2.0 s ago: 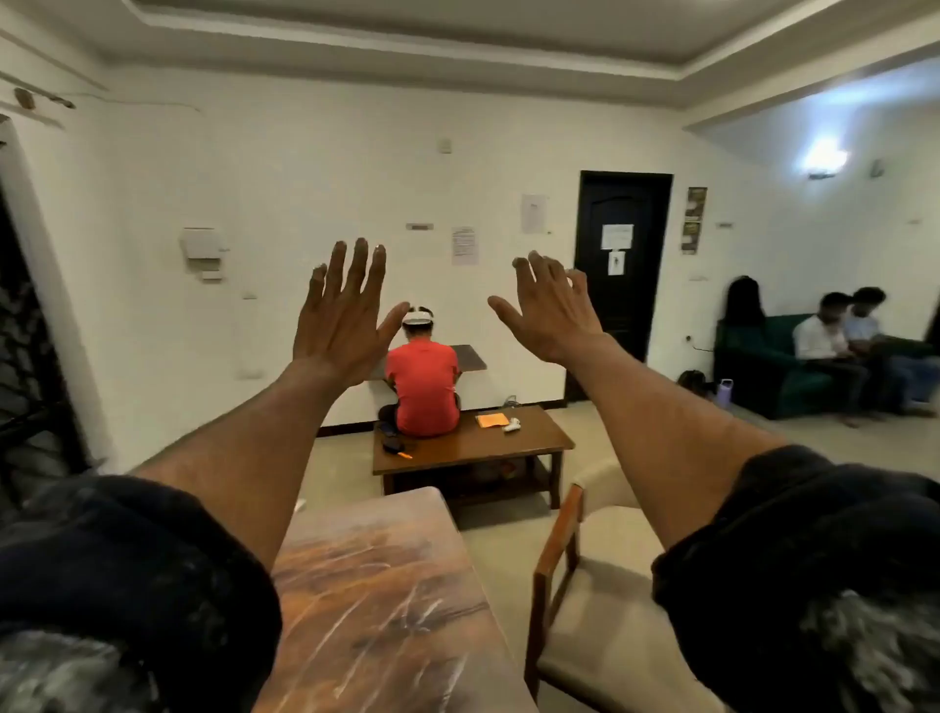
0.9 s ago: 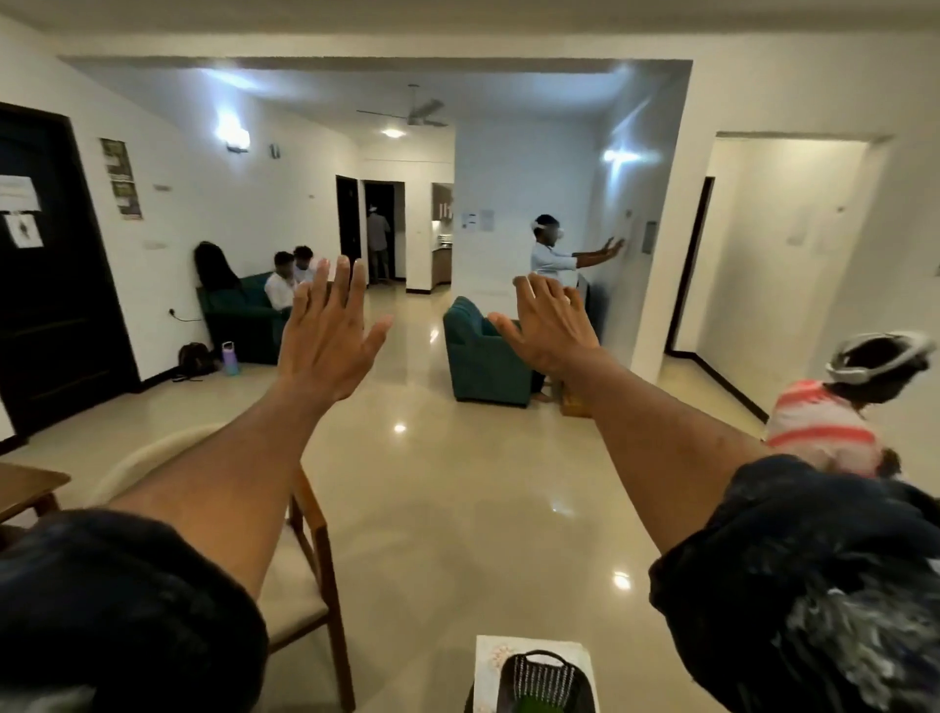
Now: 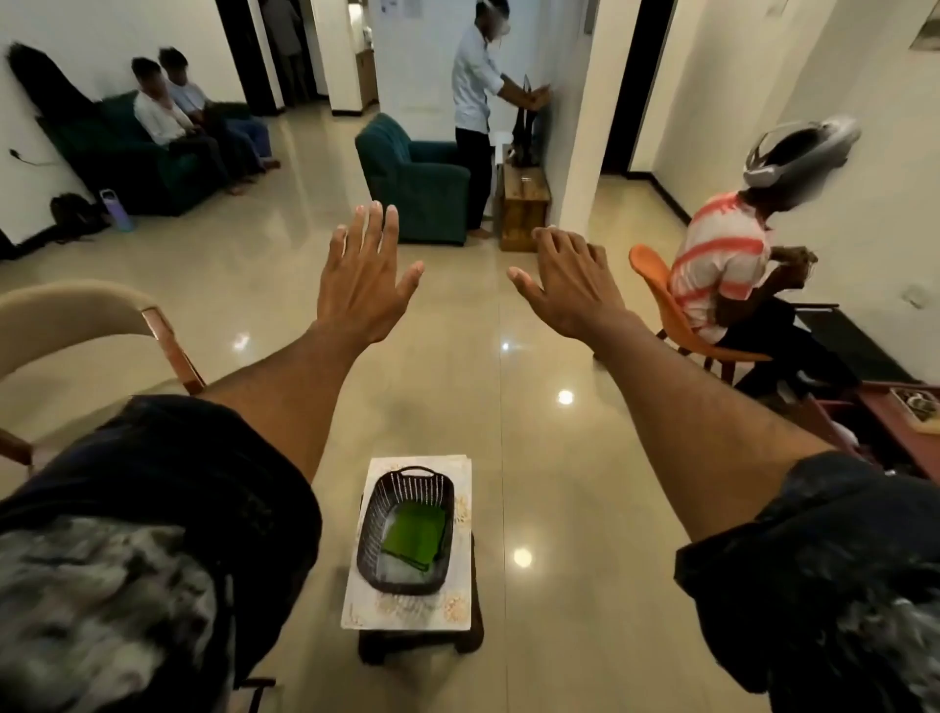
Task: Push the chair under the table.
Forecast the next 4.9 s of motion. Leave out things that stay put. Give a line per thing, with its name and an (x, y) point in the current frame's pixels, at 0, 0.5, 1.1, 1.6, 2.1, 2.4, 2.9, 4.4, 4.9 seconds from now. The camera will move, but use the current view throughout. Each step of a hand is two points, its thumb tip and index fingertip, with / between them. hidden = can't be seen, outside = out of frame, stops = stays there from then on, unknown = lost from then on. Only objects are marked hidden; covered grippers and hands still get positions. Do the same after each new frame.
left hand: (417, 262)/(387, 209) (460, 347)/(435, 318) (456, 303)/(432, 288) (441, 250)/(415, 243) (423, 235)/(399, 227) (408, 226)/(383, 220) (359, 221)/(332, 217) (166, 257)/(128, 277) (126, 275)/(89, 296)
right hand: (515, 265)/(540, 240) (528, 345)/(545, 330) (504, 300)/(514, 292) (476, 253)/(480, 247) (460, 229)/(461, 225) (443, 221)/(445, 218) (390, 217)/(389, 215) (187, 243)/(177, 248) (138, 251)/(125, 255)

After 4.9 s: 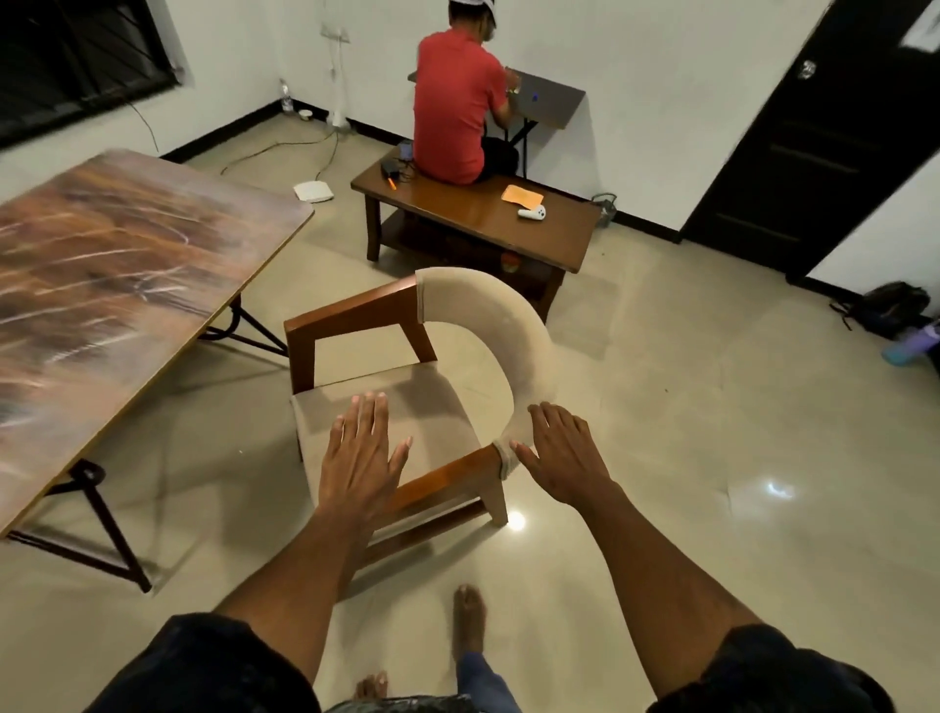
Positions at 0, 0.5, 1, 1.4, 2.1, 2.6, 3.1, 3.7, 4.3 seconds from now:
wooden armchair with beige upholstery: (419, 419) (419, 419) (419, 419) (419, 419) (419, 419) (394, 432) (380, 444) (335, 474) (340, 482)
left hand: (405, 436)/(378, 394) (421, 399)/(382, 376) (410, 370)/(371, 352) (438, 367)/(395, 370) (559, 375)/(521, 336) (547, 379)/(521, 341) (538, 395)/(508, 361) (464, 484)/(433, 453) (393, 499)/(367, 559)
right hand: (516, 435)/(534, 413) (504, 353)/(510, 331) (523, 333)/(535, 309) (510, 309)/(511, 282) (522, 305)/(506, 284) (515, 311)/(502, 297) (521, 330)/(496, 310) (488, 385)/(465, 376) (449, 344)/(415, 350)

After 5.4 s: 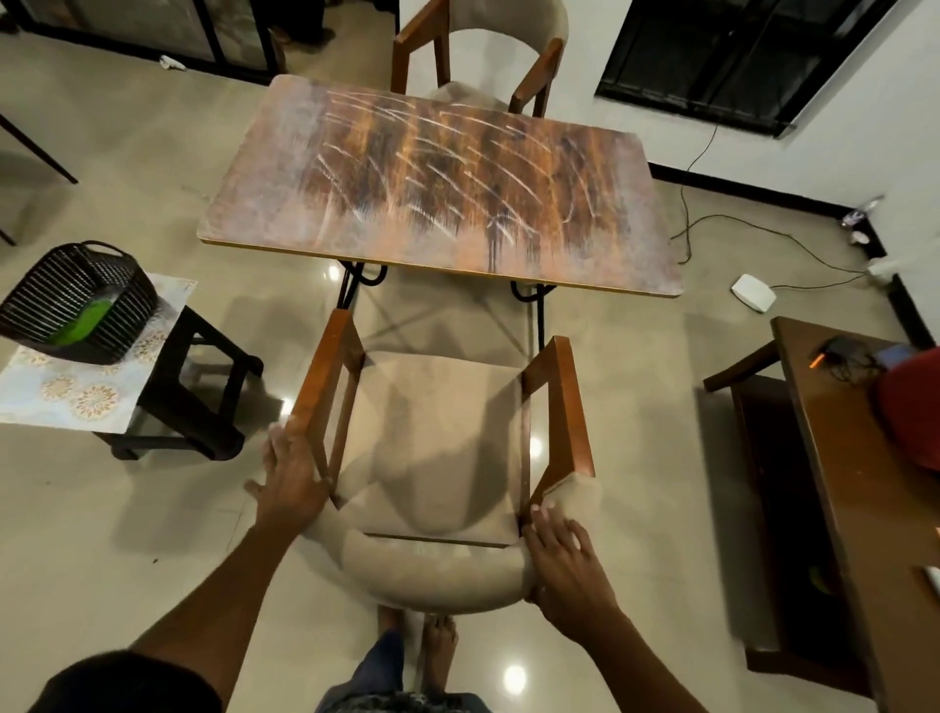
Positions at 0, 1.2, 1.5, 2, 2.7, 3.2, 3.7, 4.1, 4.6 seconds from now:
wooden armchair with beige upholstery: (441, 456) (442, 421) (439, 420) (437, 418) (432, 396) (437, 396) (441, 396) (441, 384) (435, 383)
left hand: (337, 477)/(292, 419) (435, 546)/(399, 444) (389, 535)/(309, 459) (388, 513)/(307, 442) (436, 510)/(411, 420) (436, 515)/(395, 450) (437, 488)/(395, 450) (440, 472)/(401, 430) (440, 478)/(401, 429)
right hand: (529, 625)/(536, 546) (530, 520)/(540, 449) (455, 604)/(477, 506) (460, 559)/(459, 485) (478, 504)/(517, 441) (495, 506)/(527, 451) (498, 496)/(519, 448) (496, 483)/(517, 432) (493, 478)/(515, 432)

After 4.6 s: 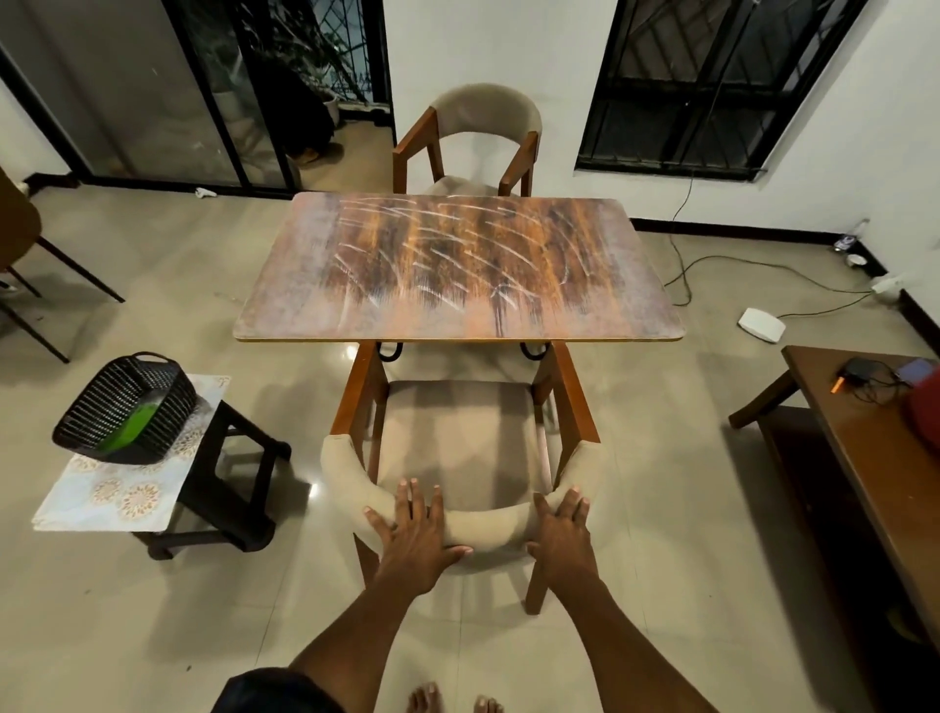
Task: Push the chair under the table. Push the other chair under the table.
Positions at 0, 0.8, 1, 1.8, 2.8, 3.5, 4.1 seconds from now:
wooden armchair with beige upholstery: (460, 445) (426, 430) (426, 430) (426, 430) (426, 430) hidden hidden
left hand: (473, 539)/(431, 493) (576, 474)/(529, 429) (628, 432)/(577, 390) (730, 339)/(697, 304) (776, 250)/(744, 229) (784, 203)/(729, 208) (752, 166)/(702, 179)
right hand: (525, 535)/(541, 486) (624, 471)/(638, 437) (684, 432)/(699, 412) (805, 355)/(816, 347) (827, 266)/(836, 258) (811, 212)/(792, 224) (788, 168)/(769, 186)

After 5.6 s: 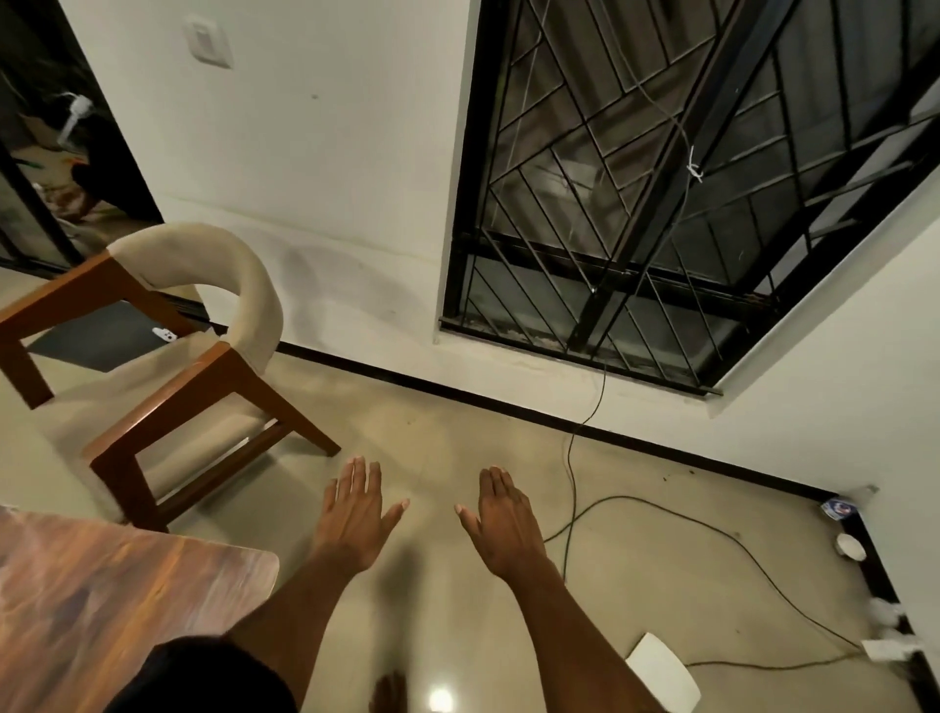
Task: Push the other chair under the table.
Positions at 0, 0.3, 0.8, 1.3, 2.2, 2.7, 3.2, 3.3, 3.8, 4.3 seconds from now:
wooden armchair with beige upholstery: (147, 382) (147, 382) (147, 382) (147, 382) (147, 382) (147, 382) (147, 382) (147, 382) (173, 372) (178, 365)
left hand: (403, 496)/(370, 460) (369, 452)/(332, 424) (350, 362)/(311, 344) (332, 330)/(289, 337) (275, 247)/(238, 266) (264, 250)/(225, 263) (248, 253)/(210, 271) (251, 257)/(215, 275) (267, 270)/(242, 293) (256, 245)/(243, 285)
right hand: (462, 501)/(487, 474) (437, 460)/(459, 432) (405, 355)/(417, 334) (370, 307)/(373, 312) (315, 250)/(310, 236) (273, 241)/(249, 227) (251, 238)/(217, 221) (247, 237)/(211, 223) (233, 242)/(197, 244) (224, 244)/(201, 252)

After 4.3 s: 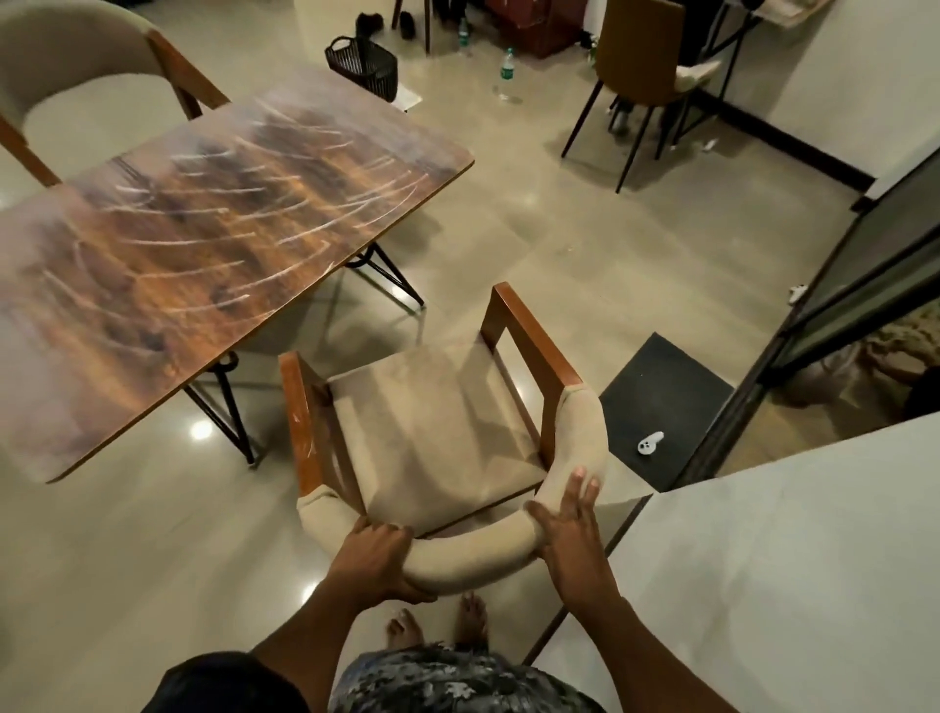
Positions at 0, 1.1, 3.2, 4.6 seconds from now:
wooden armchair with beige upholstery: (441, 441) (432, 408) (423, 390) (405, 373)
left hand: (444, 599)/(416, 546) (481, 521)/(451, 482) (506, 416)/(488, 410) (522, 419)/(441, 393)
right hand: (541, 539)/(528, 499) (556, 442)/(534, 417) (540, 374)/(540, 361) (535, 362)/(507, 342)

